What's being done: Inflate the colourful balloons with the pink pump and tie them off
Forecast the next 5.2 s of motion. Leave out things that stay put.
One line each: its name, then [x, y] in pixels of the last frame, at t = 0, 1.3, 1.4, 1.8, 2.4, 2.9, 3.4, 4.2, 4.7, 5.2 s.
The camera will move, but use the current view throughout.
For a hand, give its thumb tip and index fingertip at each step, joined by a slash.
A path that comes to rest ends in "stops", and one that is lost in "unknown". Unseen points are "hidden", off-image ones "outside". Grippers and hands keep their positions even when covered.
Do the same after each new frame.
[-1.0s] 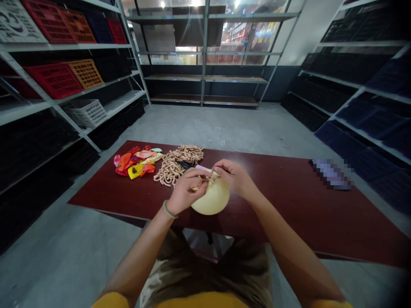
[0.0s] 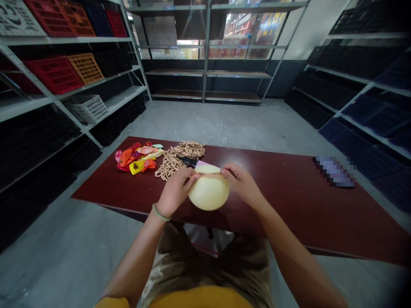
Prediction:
pale yellow balloon: [209, 188] [197, 166] [199, 178] [201, 204] [208, 192] [211, 191] [212, 212] [203, 214] [213, 209] [213, 199]
short beige cord: [209, 175] [212, 184] [210, 184] [214, 181] [212, 169] [211, 176] [208, 178] [203, 179] [202, 180] [200, 178]
left hand: [199, 175]/[197, 181] [203, 189]/[201, 192] [205, 188]/[204, 190] [205, 185]/[198, 188] [204, 177]/[196, 181] [204, 176]/[198, 179] [208, 183]/[201, 184] [206, 181]/[206, 185] [201, 181]/[197, 179] [202, 183]/[198, 181]
right hand: [222, 171]/[222, 176] [221, 172]/[221, 179] [220, 173]/[220, 179] [227, 170]/[226, 174] [221, 160]/[222, 159] [219, 177]/[218, 177] [213, 171]/[211, 172] [206, 172]/[202, 174] [208, 183]/[209, 185] [208, 178]/[204, 177]

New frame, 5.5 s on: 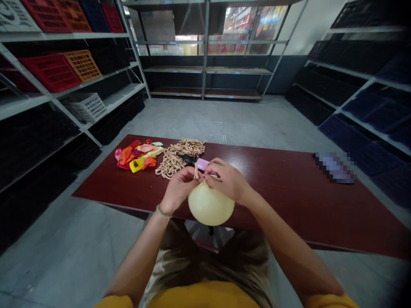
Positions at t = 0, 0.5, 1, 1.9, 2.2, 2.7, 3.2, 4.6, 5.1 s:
pale yellow balloon: [211, 203] [209, 199] [210, 200] [208, 183] [201, 146] [216, 147] [241, 128] hidden hidden
short beige cord: [200, 175] [197, 173] [202, 174] [204, 175] [172, 156] [197, 170] [227, 123] hidden hidden
orange balloon: [150, 162] [150, 162] [150, 162] [150, 162] [150, 162] [150, 162] [150, 162] [167, 165] [210, 160]
left hand: [204, 180]/[200, 178] [198, 173]/[196, 173] [202, 175]/[201, 174] [195, 170]/[194, 169] [170, 153]/[169, 154] [196, 166]/[195, 165] [164, 162]/[165, 158] [160, 163]/[169, 166] [211, 167]/[213, 167]
right hand: [208, 176]/[206, 177] [205, 175]/[203, 177] [207, 174]/[206, 176] [218, 176]/[218, 178] [231, 165]/[240, 144] [226, 156]/[236, 144] [248, 124]/[245, 128] [162, 154]/[161, 156] [213, 154]/[213, 153]

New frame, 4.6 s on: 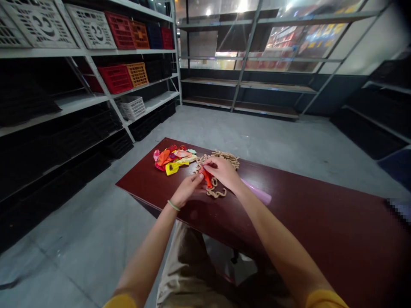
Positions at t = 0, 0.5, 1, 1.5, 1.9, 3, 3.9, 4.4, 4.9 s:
orange balloon: [207, 177] [253, 182] [218, 161] [198, 163] [197, 162] [178, 157] [191, 157] [203, 141] [206, 150]
pink hand pump: [253, 191] [253, 191] [246, 186] [241, 187] [242, 187] [242, 194] [249, 192] [252, 182] [251, 185]
left hand: [203, 175]/[209, 178] [257, 190]/[258, 190] [224, 163]/[226, 161] [200, 160]/[201, 157] [206, 159]/[206, 156] [193, 160]/[197, 165] [206, 162]/[207, 166] [218, 150]/[217, 153] [221, 158]/[222, 162]
right hand: [206, 166]/[204, 167] [260, 176]/[257, 174] [250, 195]/[248, 182] [250, 198]/[245, 182] [248, 197]/[245, 182] [251, 205]/[245, 190] [254, 205]/[248, 192] [256, 196]/[254, 179] [252, 194]/[255, 183]

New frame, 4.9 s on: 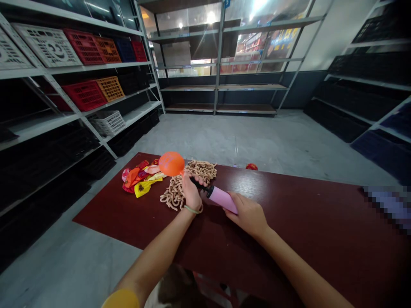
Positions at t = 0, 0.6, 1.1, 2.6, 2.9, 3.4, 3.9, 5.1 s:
orange balloon: [171, 164] [152, 166] [159, 160] [166, 165] [146, 168] [171, 164] [155, 166] [153, 162]
left hand: [188, 172]/[190, 176] [171, 169]/[173, 173] [178, 168]/[181, 173] [183, 170]/[186, 175] [167, 169]/[168, 173] [186, 171]/[190, 176] [179, 171]/[181, 175] [176, 168]/[178, 172]

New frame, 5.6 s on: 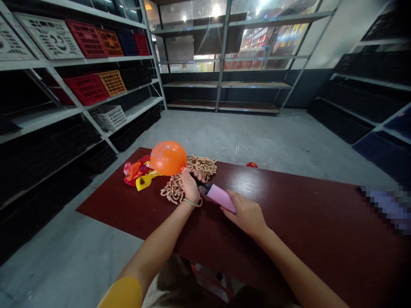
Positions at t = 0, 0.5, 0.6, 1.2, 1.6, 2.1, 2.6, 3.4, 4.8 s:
orange balloon: [168, 158] [143, 161] [147, 160] [145, 158] [169, 155] [142, 159] [170, 153] [172, 156] [142, 157]
pink hand pump: [219, 196] [220, 196] [220, 196] [218, 196] [216, 195] [219, 196] [217, 196] [218, 196] [230, 200]
left hand: [189, 167]/[192, 172] [170, 163]/[171, 167] [172, 164]/[174, 168] [172, 163]/[174, 167] [187, 166]/[191, 171] [167, 162]/[169, 166] [187, 164]/[190, 170] [189, 168]/[193, 172] [176, 161]/[180, 165]
right hand: [225, 205]/[227, 192] [228, 206]/[227, 191] [228, 205]/[228, 191] [225, 206]/[226, 191] [222, 205]/[225, 190] [228, 205]/[228, 190] [223, 208]/[224, 191] [224, 208]/[224, 192] [236, 209]/[237, 191]

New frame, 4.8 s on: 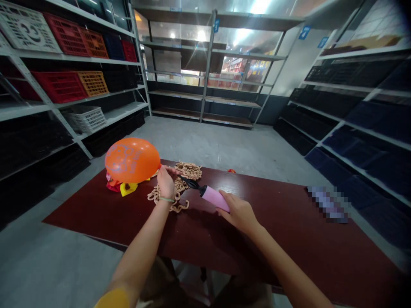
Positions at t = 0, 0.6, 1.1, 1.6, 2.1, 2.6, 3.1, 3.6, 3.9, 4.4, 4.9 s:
orange balloon: [133, 160] [178, 163] [161, 166] [149, 168] [152, 168] [196, 177] [209, 187] [217, 236] [207, 237] [210, 238] [211, 234]
pink hand pump: [214, 198] [213, 198] [210, 201] [198, 195] stops
short beige cord: hidden hidden hidden [180, 184] [189, 188] [209, 204] [207, 190] [226, 235] [228, 226] [231, 226] [233, 226]
left hand: [166, 164]/[170, 168] [179, 189]/[182, 195] [170, 193]/[171, 202] [156, 193]/[160, 203] [158, 193]/[161, 203] [193, 205]/[191, 216] [200, 213]/[192, 222] [201, 215]/[187, 221] [202, 205]/[190, 215] [201, 202]/[187, 207] [191, 200]/[193, 192]
right hand: [219, 207]/[219, 191] [219, 202]/[220, 189] [213, 199]/[213, 186] [175, 186]/[172, 185] [188, 178]/[187, 180] [212, 191]/[203, 185] [208, 208]/[193, 200] [203, 216]/[201, 207] [204, 210]/[196, 208] [195, 204]/[194, 206] [200, 198]/[202, 207]

